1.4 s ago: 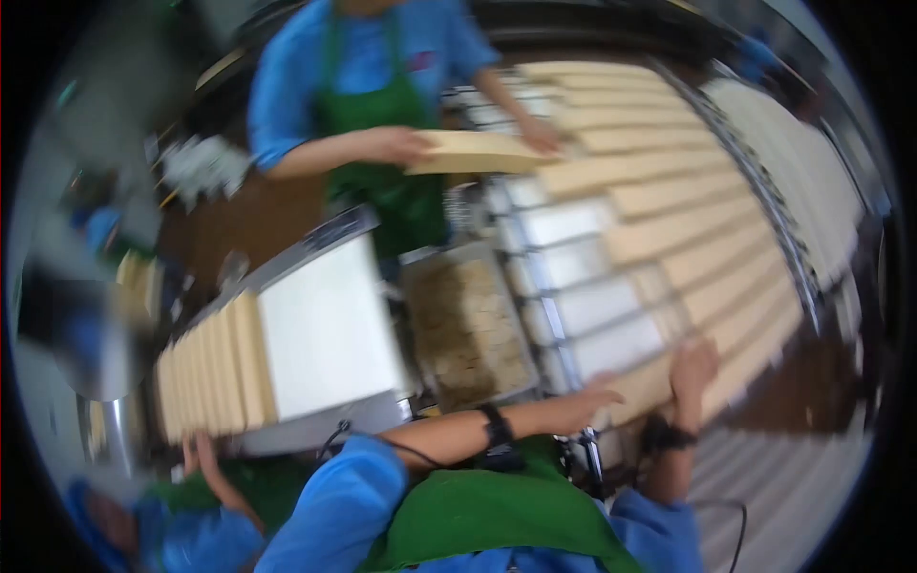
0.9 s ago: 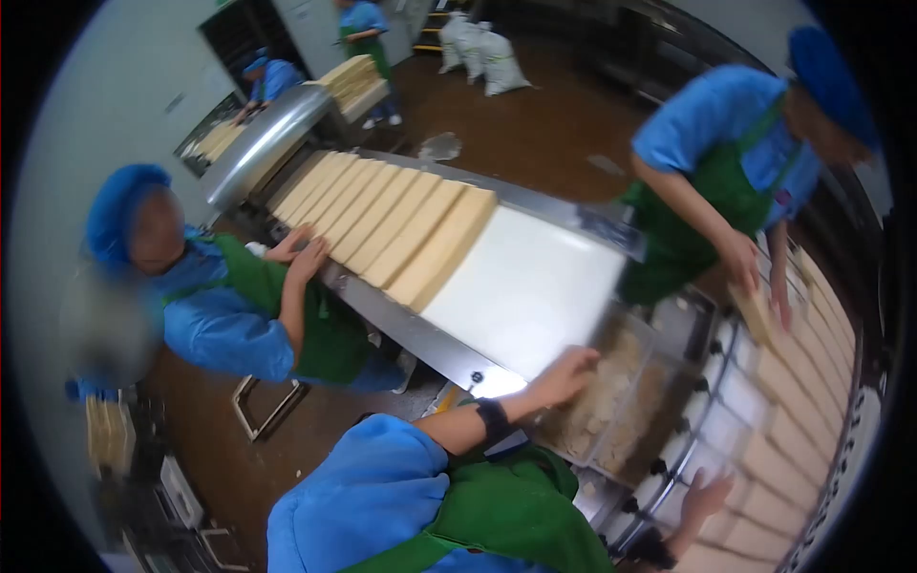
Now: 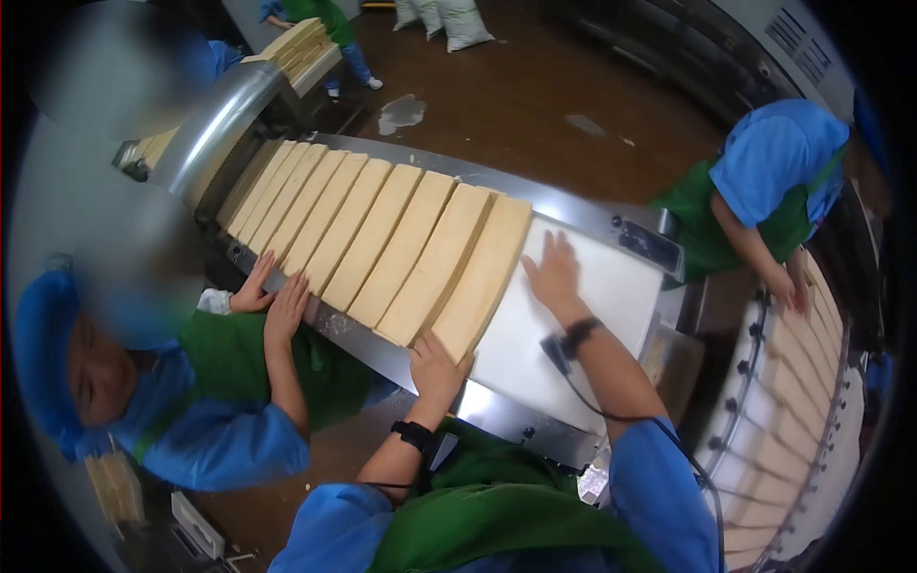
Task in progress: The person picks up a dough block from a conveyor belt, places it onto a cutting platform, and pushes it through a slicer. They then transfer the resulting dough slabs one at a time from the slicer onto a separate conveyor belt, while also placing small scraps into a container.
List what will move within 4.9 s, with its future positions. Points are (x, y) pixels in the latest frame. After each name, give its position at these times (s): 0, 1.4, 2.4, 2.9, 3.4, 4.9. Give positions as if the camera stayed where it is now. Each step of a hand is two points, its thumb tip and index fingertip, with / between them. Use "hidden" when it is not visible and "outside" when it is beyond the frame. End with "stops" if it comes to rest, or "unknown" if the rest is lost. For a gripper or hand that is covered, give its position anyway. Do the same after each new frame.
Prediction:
long dough slab: (484, 279) (695, 521) (728, 563) (735, 531) stops
long dough slab: (403, 251) (403, 251) (403, 251) (403, 251) (403, 251) (414, 273)
small dough scraps: hidden (682, 517) (699, 504) hidden hidden hidden
left hand: (470, 356)/(426, 331) (663, 532)/(700, 509) (684, 509)/(717, 489) (599, 435)/(606, 409) (541, 424)/(525, 420) (406, 349)/(371, 320)
right hand: (525, 261)/(549, 233) (723, 516)/(719, 519) (697, 526)/(713, 514) (695, 514)/(702, 504) (697, 509)/(718, 504) (427, 206)/(454, 183)

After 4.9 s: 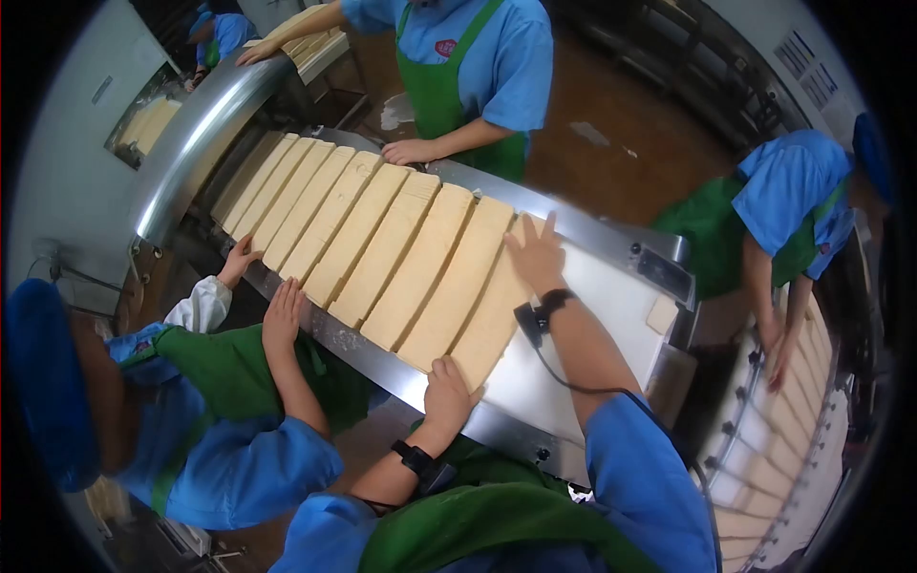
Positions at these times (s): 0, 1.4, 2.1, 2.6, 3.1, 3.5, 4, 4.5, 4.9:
long dough slab: (494, 312) (721, 487) (735, 496) (760, 483) stops
long dough slab: (418, 268) (418, 268) (418, 268) (418, 268) (458, 289) (459, 287) (465, 293) (616, 385) (727, 430)
left hand: (483, 388)/(446, 360) (712, 504)/(740, 484) (721, 500)/(742, 489) (676, 464)/(698, 441) (444, 377)/(402, 355) (436, 372)/(399, 338) (441, 374)/(406, 338) (554, 424)/(554, 379) (697, 445)/(727, 414)
right hand: (508, 241)/(532, 218) (750, 491)/(743, 495) (748, 490)/(759, 484) (727, 487)/(731, 481) (693, 436)/(695, 428) (541, 303)/(561, 281) (485, 235)/(513, 218) (667, 358)/(694, 367) (767, 426)/(769, 440)

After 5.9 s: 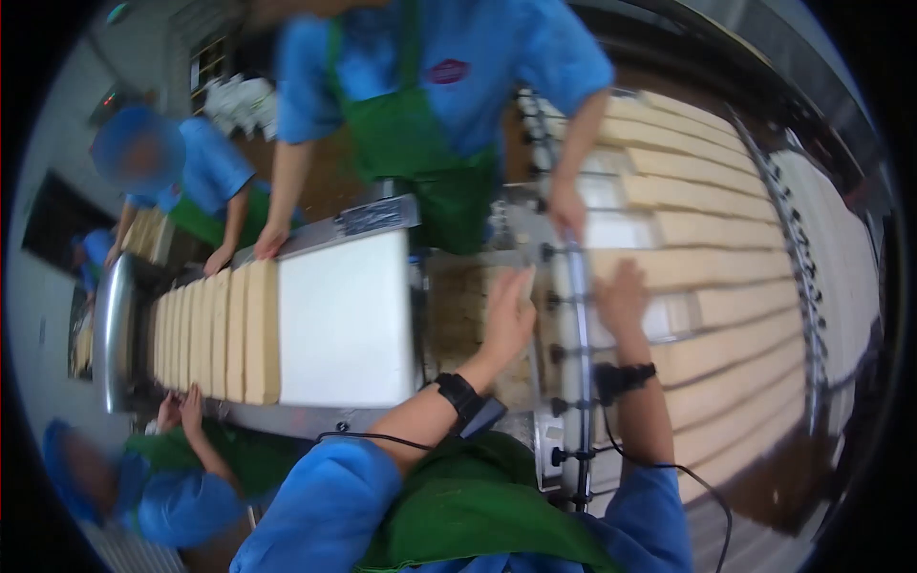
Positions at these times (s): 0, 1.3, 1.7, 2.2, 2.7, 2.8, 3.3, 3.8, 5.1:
long dough slab: (238, 334) (242, 323) (249, 344) (310, 331) (440, 339) (486, 338) (560, 329) (618, 334) (639, 335)
small dough scraps: hidden hidden hidden hidden hidden hidden (466, 337) (534, 337) (548, 337)
left hand: (523, 305)/(525, 272) (247, 370)/(223, 371) (249, 393)/(224, 384) (278, 396)/(261, 369) (352, 375)/(334, 328) (386, 374)/(375, 323) (469, 364)/(489, 321) (519, 359)/(543, 324) (536, 363)/(557, 329)
right hand: (598, 283)/(628, 261) (226, 331)/(232, 324) (229, 296)/(237, 271) (304, 282)/(332, 253) (518, 305)/(571, 317) (579, 311)/(614, 325) (652, 321)/(661, 322) (613, 326)/(638, 314) (616, 361)/(639, 324)

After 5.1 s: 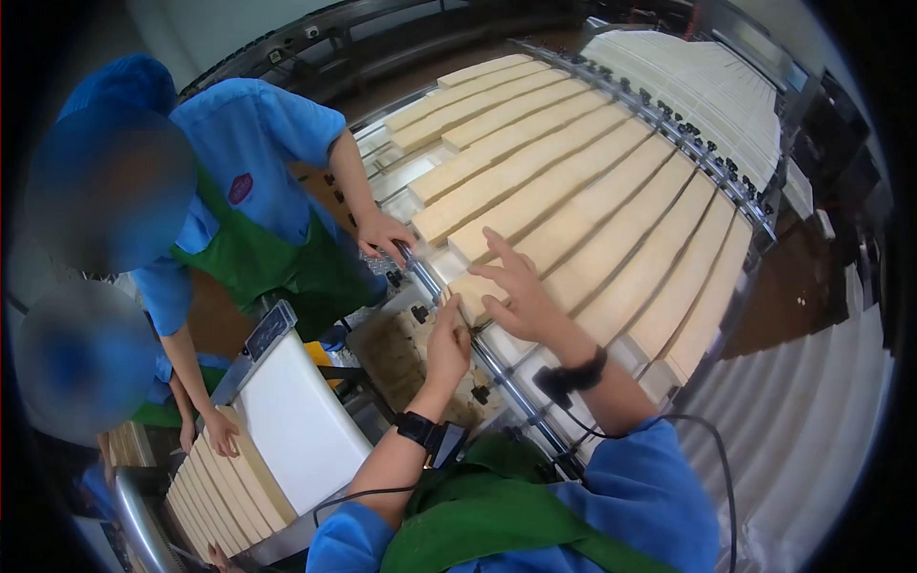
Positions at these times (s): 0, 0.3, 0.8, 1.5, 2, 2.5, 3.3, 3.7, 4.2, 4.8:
long dough slab: (524, 258) (526, 261) (510, 274) (514, 271) (522, 264) (524, 273) stops
long dough slab: (238, 484) (238, 484) (238, 484) (238, 484) (238, 484) (238, 484) (273, 462) (282, 457) (326, 434) (583, 517)
small dough scraps: (451, 304) (450, 308) (435, 314) (439, 315) (456, 310) (317, 450) hidden hidden hidden hidden
left hand: (457, 328)/(453, 293) (455, 330)/(452, 297) (445, 333)/(438, 304) (445, 334)/(439, 299) (458, 330)/(448, 299) (328, 451)/(303, 445) (286, 515)/(266, 523) (288, 514)/(263, 513) (303, 504)/(270, 483) outside
right hand: (500, 282)/(493, 246) (562, 234)/(580, 218) (566, 227)/(577, 219) (575, 211)/(572, 209) (569, 226)/(572, 220) (390, 372)/(390, 364) (217, 446)/(208, 422) (228, 432)/(225, 403) (301, 404)/(328, 376) (650, 444)/(656, 434)

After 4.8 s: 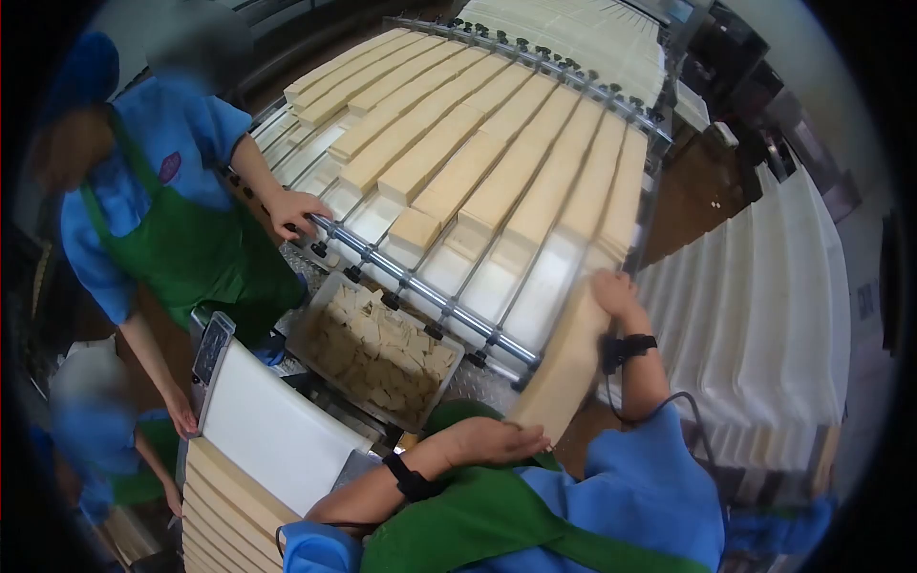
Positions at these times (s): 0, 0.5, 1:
long dough slab: (566, 365) (590, 314) (611, 306)
left hand: (519, 443)/(545, 439) (545, 403)/(573, 396) (551, 396)/(567, 387)
right hand: (591, 282)/(593, 279) (609, 261)/(614, 247) (577, 377)/(584, 349)

